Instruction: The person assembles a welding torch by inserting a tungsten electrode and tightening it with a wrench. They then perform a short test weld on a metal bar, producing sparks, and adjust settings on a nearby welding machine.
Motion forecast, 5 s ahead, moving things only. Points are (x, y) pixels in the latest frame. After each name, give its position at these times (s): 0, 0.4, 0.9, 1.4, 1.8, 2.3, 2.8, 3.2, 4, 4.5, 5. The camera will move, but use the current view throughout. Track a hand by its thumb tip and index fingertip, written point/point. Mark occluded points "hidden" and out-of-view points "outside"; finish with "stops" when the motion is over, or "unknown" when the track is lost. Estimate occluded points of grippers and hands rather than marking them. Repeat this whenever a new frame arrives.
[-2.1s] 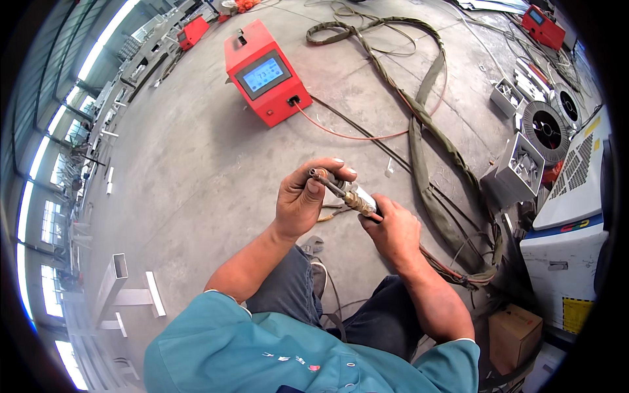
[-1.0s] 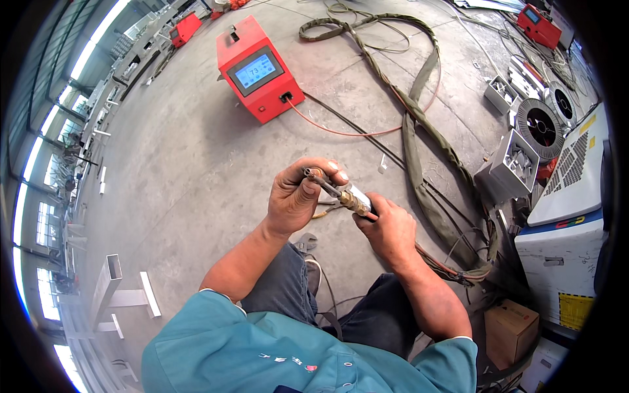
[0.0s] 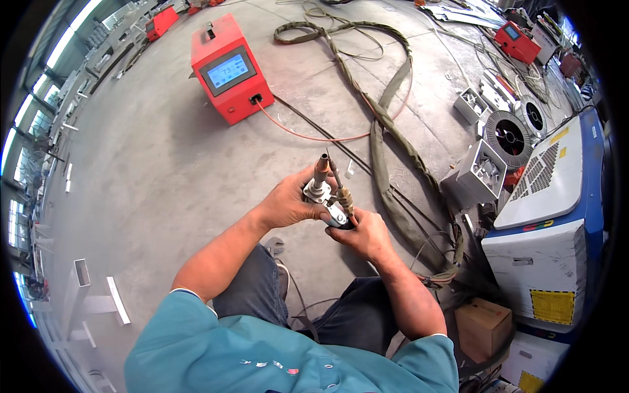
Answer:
silver welding torch with copper nozzle: (329, 199) (327, 202) (317, 207) (311, 211) (280, 212) (277, 210) (277, 209) (269, 208) (268, 208) (273, 204) (349, 221)
left hand: (331, 218)/(334, 173) (336, 227)/(331, 192) (327, 234)/(325, 196) (317, 243)/(320, 203) (292, 239)/(297, 202) (272, 216)/(294, 202) (281, 222)/(293, 199) (284, 241)/(289, 202) (284, 241)/(287, 203) (293, 231)/(293, 194) (351, 241)/(342, 213)
right hand: (331, 232)/(339, 217) (384, 198)/(367, 165) (350, 180)/(310, 169) (335, 201)/(299, 184) (289, 233)/(281, 182) (275, 214)/(281, 193) (274, 213)/(279, 189) (287, 218)/(265, 190) (280, 218)/(261, 194) (280, 216)/(278, 177) (337, 213)/(360, 196)

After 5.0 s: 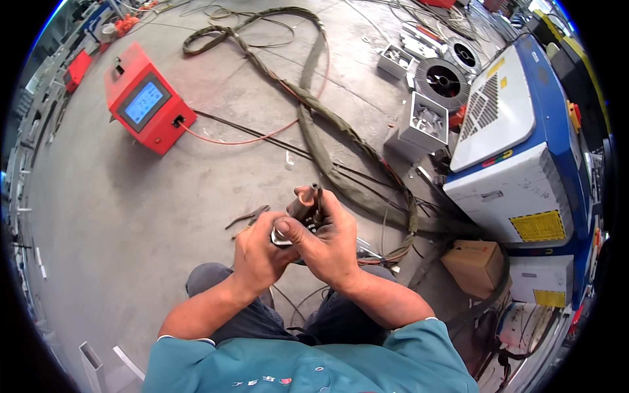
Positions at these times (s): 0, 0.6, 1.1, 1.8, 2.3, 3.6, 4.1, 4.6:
silver welding torch with copper nozzle: (294, 224) (297, 243) (283, 234) (277, 233) (276, 233) (277, 231) (277, 228) (309, 215)
left hand: (304, 241)/(285, 218) (303, 258)/(290, 234) (298, 252)/(283, 225) (298, 250)/(277, 219) (298, 251)/(274, 213) (298, 249)/(270, 208) (300, 247)/(277, 209) (332, 233)/(291, 197)
right hand: (277, 223)/(296, 196) (280, 236)/(295, 226) (284, 242)/(289, 202) (282, 243)/(279, 224) (278, 248)/(277, 213) (276, 246)/(279, 213) (287, 233)/(284, 201) (340, 190)/(320, 178)

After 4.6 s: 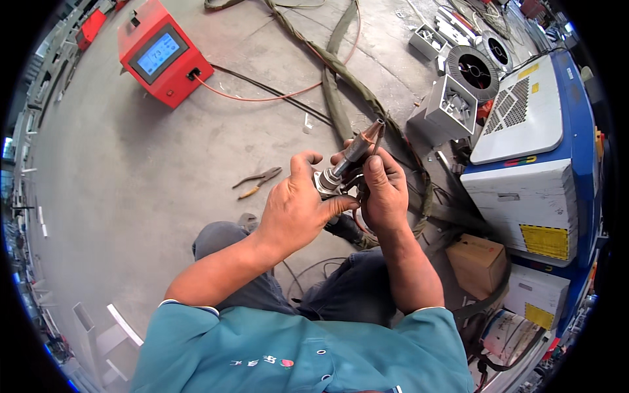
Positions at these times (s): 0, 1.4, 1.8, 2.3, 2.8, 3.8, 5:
silver welding torch with copper nozzle: (333, 181) (366, 215) (368, 221) (397, 231) (383, 236) (366, 232) (329, 154)
left hand: (355, 204)/(314, 159) (367, 262)/(364, 224) (362, 254)/(361, 225) (366, 246)/(383, 236) (362, 262)/(371, 242) (349, 263)/(353, 251) (320, 209)/(328, 188)
right hand: (373, 158)/(350, 142) (444, 141)/(399, 120) (440, 138)/(401, 118) (460, 154)/(423, 125) (453, 162)/(422, 135) (445, 154)/(413, 147) (386, 131)/(377, 90)

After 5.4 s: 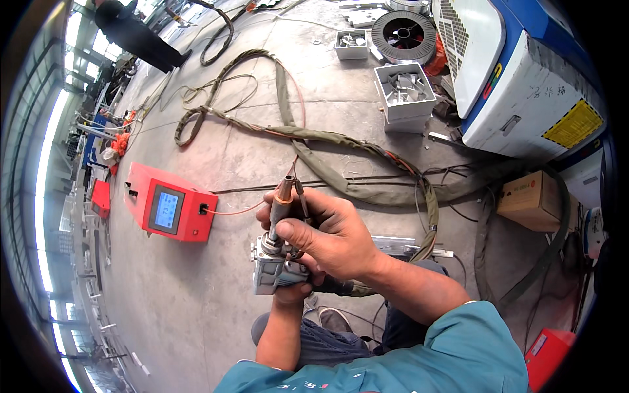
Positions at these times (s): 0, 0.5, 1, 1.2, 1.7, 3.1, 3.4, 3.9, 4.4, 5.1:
silver welding torch with copper nozzle: (274, 256) (284, 263) (284, 264) (287, 263) (288, 261) (294, 264) (298, 264) (294, 266) (294, 267) (285, 273)
left hand: (308, 287)/(311, 260) (319, 294)/(310, 254) (320, 296)/(311, 256) (323, 297)/(314, 257) (325, 294)/(316, 254) (332, 290)/(336, 267) (335, 292)/(339, 271) (330, 296)/(320, 253) (329, 295)/(319, 255) (319, 295)/(315, 269)
right hand: (282, 227)/(269, 197) (301, 203)/(279, 193) (302, 207)/(285, 197) (307, 204)/(292, 193) (320, 197)/(296, 188) (316, 219)/(299, 199) (322, 219)/(304, 196) (307, 223)/(297, 202) (302, 230)/(298, 202) (279, 235)/(285, 205)

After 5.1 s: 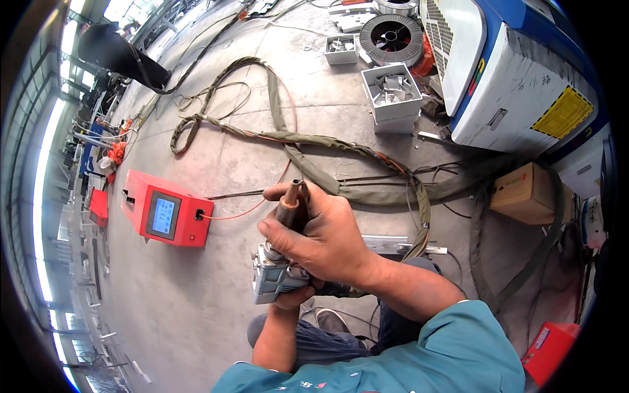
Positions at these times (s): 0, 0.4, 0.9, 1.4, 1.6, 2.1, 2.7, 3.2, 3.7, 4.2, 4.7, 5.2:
silver welding torch with copper nozzle: (275, 267) (255, 260) (253, 263) (263, 262) (264, 262) (266, 260) (262, 262) (263, 262) (263, 262) (264, 257) stops
left hand: (310, 291)/(306, 266) (291, 290)/(286, 248) (288, 295)/(299, 274) (300, 293)/(306, 268) (303, 293)/(309, 268) (307, 291)/(312, 267) (301, 294)/(291, 249) (301, 294)/(289, 251) (301, 294)/(286, 257) (303, 287)/(286, 251) (308, 288)/(291, 251) (307, 290)/(291, 253)
right hand: (266, 227)/(271, 200) (278, 210)/(278, 209) (274, 217)/(276, 214) (276, 214)/(256, 190) (279, 216)/(257, 196) (279, 214)/(262, 191) (305, 172)/(250, 182) (302, 175)/(247, 205) (301, 173)/(247, 206) (293, 182)/(263, 166) (286, 180)/(265, 176) (283, 190)/(263, 185)

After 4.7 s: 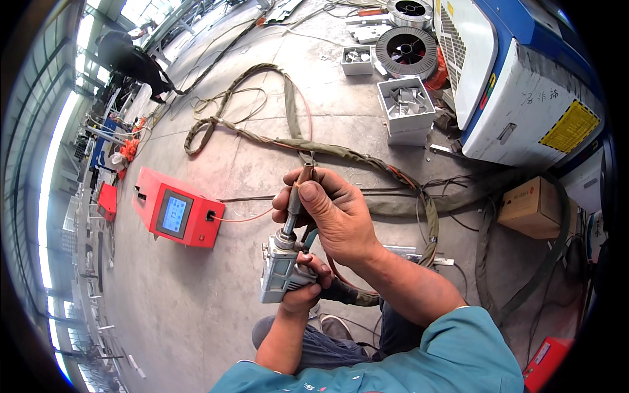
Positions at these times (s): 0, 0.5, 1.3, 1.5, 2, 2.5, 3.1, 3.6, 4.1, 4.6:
right hand: (306, 184)/(285, 180) (303, 193)/(282, 188) (289, 210)/(284, 195) (291, 210)/(283, 194) (296, 202)/(281, 189) (294, 207)/(282, 194) (295, 206)/(290, 195) (296, 204)/(281, 192) (295, 209)/(280, 200) (293, 212)/(282, 206)

